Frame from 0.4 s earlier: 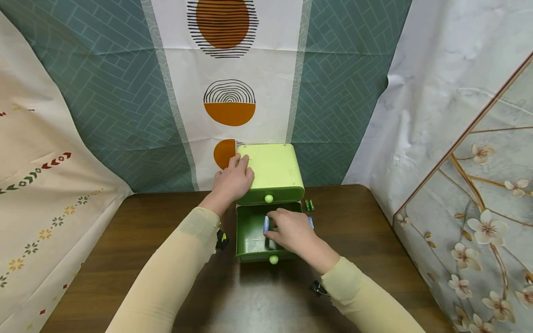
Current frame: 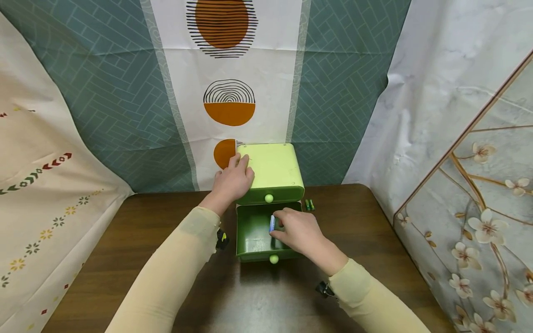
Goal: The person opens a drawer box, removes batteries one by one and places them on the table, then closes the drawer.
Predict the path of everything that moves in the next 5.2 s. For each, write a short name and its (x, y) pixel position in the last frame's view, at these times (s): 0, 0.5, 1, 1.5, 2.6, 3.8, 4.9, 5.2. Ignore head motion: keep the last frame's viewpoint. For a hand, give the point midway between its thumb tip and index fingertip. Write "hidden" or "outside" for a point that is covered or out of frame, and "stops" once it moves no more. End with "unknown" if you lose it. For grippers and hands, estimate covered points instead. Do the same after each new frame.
light blue battery: (272, 224) (280, 223) (293, 221) (304, 219) (321, 218) (323, 220) (318, 220) (317, 221)
right hand: (269, 228) (277, 228) (290, 226) (302, 223) (319, 222) (321, 223) (317, 225) (316, 225)

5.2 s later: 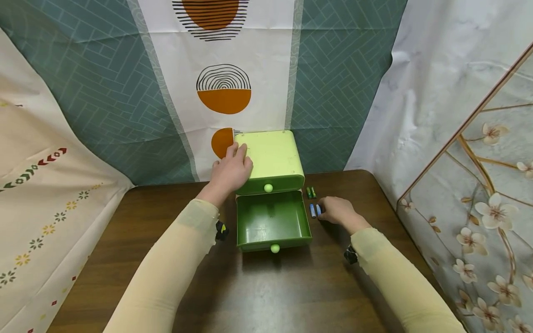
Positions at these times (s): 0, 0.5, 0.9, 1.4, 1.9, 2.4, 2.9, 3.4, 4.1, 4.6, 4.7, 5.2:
right hand: (317, 214) (316, 214) (317, 214) (317, 215) (314, 207) (310, 207) (304, 211) (298, 221) (286, 233) (280, 242) (278, 244) (274, 251)

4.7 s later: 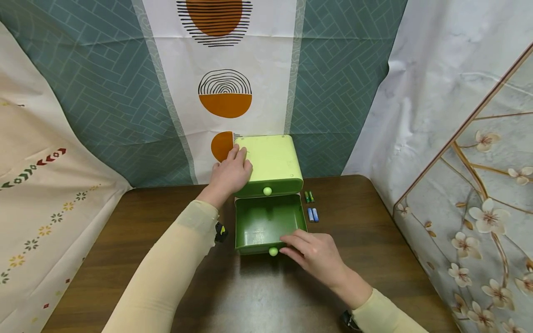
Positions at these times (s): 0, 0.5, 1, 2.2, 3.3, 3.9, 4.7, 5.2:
green drawer with round knob: (271, 226) (271, 226) (271, 226) (271, 226) (271, 221) (269, 215) (268, 209) (268, 206)
right hand: (278, 246) (273, 253) (272, 255) (271, 253) (271, 242) (268, 231) (266, 220) (266, 214)

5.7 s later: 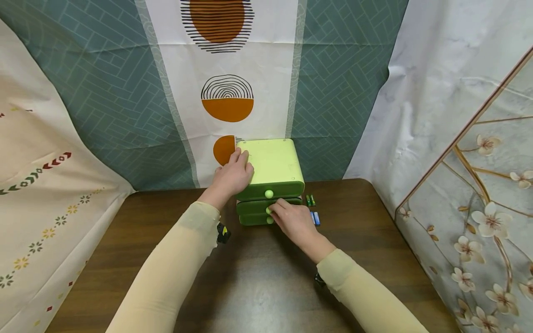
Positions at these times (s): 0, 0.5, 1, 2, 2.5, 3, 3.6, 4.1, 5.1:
right hand: (267, 213) (266, 212) (267, 211) (267, 214) (271, 220) (271, 223) (269, 225) (268, 224) (269, 219)

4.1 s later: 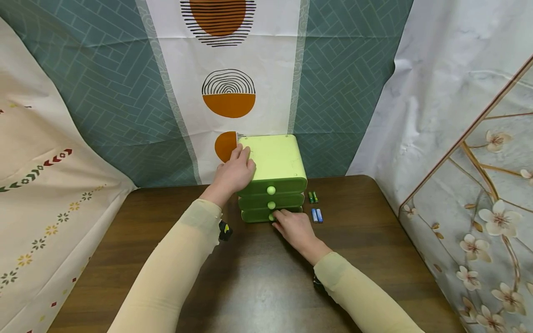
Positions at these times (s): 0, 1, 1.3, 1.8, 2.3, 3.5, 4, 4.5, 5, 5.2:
right hand: (270, 221) (271, 216) (271, 216) (272, 217) (272, 218) (272, 217) (271, 217) (272, 221) (274, 228) (275, 231)

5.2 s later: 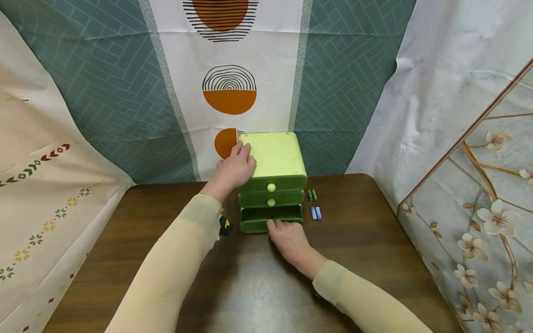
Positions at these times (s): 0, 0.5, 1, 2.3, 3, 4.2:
green drawer with round knob: (272, 220) (271, 222) (272, 225) (273, 231) (275, 234) (274, 237)
right hand: (275, 229) (275, 234) (274, 239) (277, 252) (278, 259) (281, 265)

